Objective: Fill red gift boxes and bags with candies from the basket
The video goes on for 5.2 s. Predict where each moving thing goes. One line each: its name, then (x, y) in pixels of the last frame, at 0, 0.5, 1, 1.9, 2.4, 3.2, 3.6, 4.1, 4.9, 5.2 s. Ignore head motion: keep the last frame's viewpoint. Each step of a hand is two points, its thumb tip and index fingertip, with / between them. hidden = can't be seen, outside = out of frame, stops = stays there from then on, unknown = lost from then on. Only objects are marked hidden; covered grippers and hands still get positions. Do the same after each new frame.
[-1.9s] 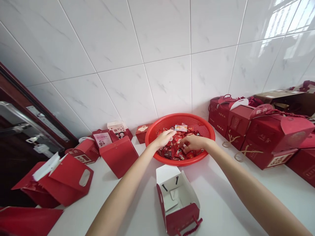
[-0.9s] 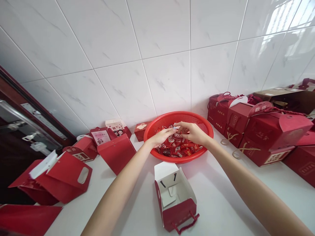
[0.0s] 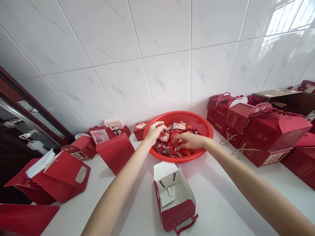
red gift box with cord handles: (175, 199) (175, 199) (175, 199) (175, 199) (175, 199) (175, 199) (175, 199) (177, 207) stops
handful of red wrapped candies: (164, 136) (164, 135) (163, 135) (170, 132) (173, 131) (170, 132) (173, 139) (163, 190) (167, 203) (164, 230)
left hand: (166, 127)/(165, 123) (167, 133)/(166, 123) (168, 134)/(167, 122) (168, 134)/(167, 121) (172, 136)/(172, 121) (160, 140)/(164, 125) (169, 174)/(178, 160) (154, 194)/(154, 194) (160, 220)/(165, 196) (157, 222)/(166, 188)
right hand: (182, 146)/(174, 146) (190, 152)/(173, 153) (191, 153)/(180, 155) (181, 128)/(182, 130) (177, 136)/(178, 132) (177, 128)/(179, 125) (180, 137)/(180, 131) (175, 175)/(169, 178) (165, 196)/(162, 189) (176, 195)/(174, 184)

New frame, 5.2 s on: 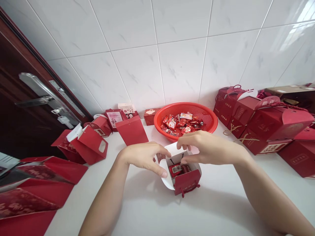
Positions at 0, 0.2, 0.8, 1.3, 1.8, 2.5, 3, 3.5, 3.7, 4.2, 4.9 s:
red gift box with cord handles: (182, 173) (183, 172) (182, 174) (180, 175) (180, 177) (175, 173) (171, 168) (172, 167) (177, 165) (194, 170) (196, 171)
left hand: (167, 177)/(173, 159) (168, 179)/(172, 162) (171, 185)/(170, 167) (172, 185)/(170, 168) (176, 202)/(183, 174) (175, 172)/(168, 158) (175, 170)/(167, 157) (176, 166)/(169, 154) (182, 164)/(173, 151) (181, 143)/(180, 135) (190, 153)/(198, 140)
right hand: (182, 161)/(181, 154) (192, 172)/(196, 162) (194, 153)/(189, 157) (192, 166)/(183, 151) (188, 161)/(183, 155) (187, 168)/(185, 169) (194, 163)/(191, 168) (196, 170)/(191, 165) (197, 157)/(193, 150) (198, 142)/(195, 140) (189, 146)/(190, 153)

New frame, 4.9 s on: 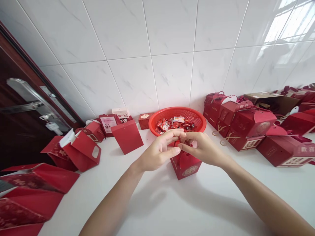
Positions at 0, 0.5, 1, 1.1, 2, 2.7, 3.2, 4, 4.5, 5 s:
red gift box with cord handles: (186, 161) (206, 155) (267, 153) (266, 152) stops
red gift bag with oval window: (127, 136) (127, 136) (127, 136) (127, 136) (129, 138) (173, 164) (175, 162) (174, 165) (174, 168) (174, 168)
left hand: (182, 148)/(188, 137) (176, 139)/(176, 132) (171, 134)/(169, 130) (170, 133)/(169, 130) (126, 126)/(126, 122) (168, 139)/(171, 135) (171, 136)/(170, 133) (171, 141)/(161, 146) (166, 129)/(168, 139) (171, 141)/(172, 138)
right hand: (181, 144)/(182, 150) (208, 127)/(212, 133) (263, 131)/(270, 134) (264, 130)/(269, 133) unknown

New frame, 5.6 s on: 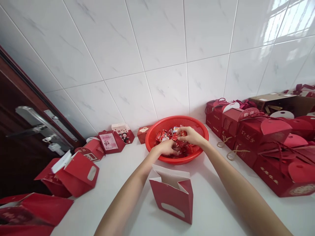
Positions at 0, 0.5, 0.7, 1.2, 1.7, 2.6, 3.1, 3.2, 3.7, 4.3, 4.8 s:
red gift bag with oval window: (172, 195) (172, 195) (172, 195) (172, 195) (172, 195) (172, 195) (172, 195) (172, 195) (176, 193) (177, 185) (177, 180)
handful of red candy packets: (179, 134) (177, 132) (177, 132) (177, 131) (177, 131) (183, 132) (170, 133) (169, 136) (178, 152) (179, 154) (172, 152)
left hand: (177, 154)/(174, 152) (176, 139)/(177, 134) (175, 138)/(176, 127) (181, 138)/(181, 130) (174, 132)/(176, 133) (178, 130)/(180, 131) (164, 145)/(168, 134) (162, 150)/(167, 138) (165, 178)/(171, 177) (168, 183)/(174, 166) (169, 169)/(171, 157)
right hand: (178, 138)/(177, 137) (179, 131)/(180, 130) (180, 129)/(180, 128) (178, 128)/(178, 125) (178, 129)/(176, 125) (186, 123)/(187, 123) (174, 125)/(176, 126) (171, 134)/(177, 130) (178, 157)/(181, 148) (168, 166)/(169, 159) (165, 146)/(166, 149)

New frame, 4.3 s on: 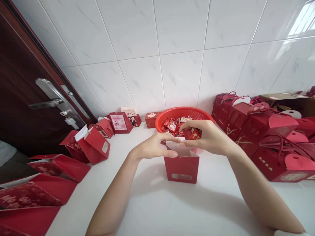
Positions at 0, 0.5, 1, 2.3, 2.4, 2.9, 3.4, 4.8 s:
red gift bag with oval window: (182, 163) (182, 159) (181, 154) (182, 154) (182, 154) (181, 154) (180, 155) (203, 168)
handful of red candy packets: (190, 134) (184, 131) (182, 132) (181, 165) (181, 165) (181, 165) (180, 163) (205, 179)
left hand: (178, 156)/(183, 144) (179, 145)/(181, 138) (179, 144)/(180, 137) (179, 145)/(180, 135) (179, 145)/(180, 136) (173, 144)/(177, 126) (172, 140)/(173, 140) (177, 150)/(180, 148)
right hand: (181, 141)/(181, 136) (180, 125)/(180, 127) (181, 124)/(179, 128) (177, 127)/(170, 128) (180, 124)/(174, 124) (187, 131)/(182, 120) (184, 134)/(195, 142) (217, 156)/(215, 161)

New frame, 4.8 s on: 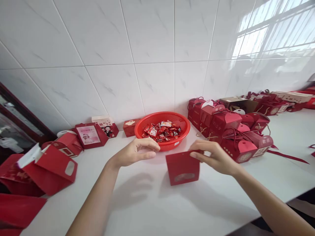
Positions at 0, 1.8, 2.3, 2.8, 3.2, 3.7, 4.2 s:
red gift bag with oval window: hidden (48, 176) (83, 162) (108, 153) (150, 165) stops
left hand: (156, 155)/(160, 152) (64, 134)/(52, 130) unknown
right hand: (191, 153)/(191, 158) (207, 136)/(206, 137) (191, 151)/(190, 154) (190, 153)/(189, 156) (187, 137)/(184, 137) (173, 139)/(168, 131) (172, 141)/(165, 135)

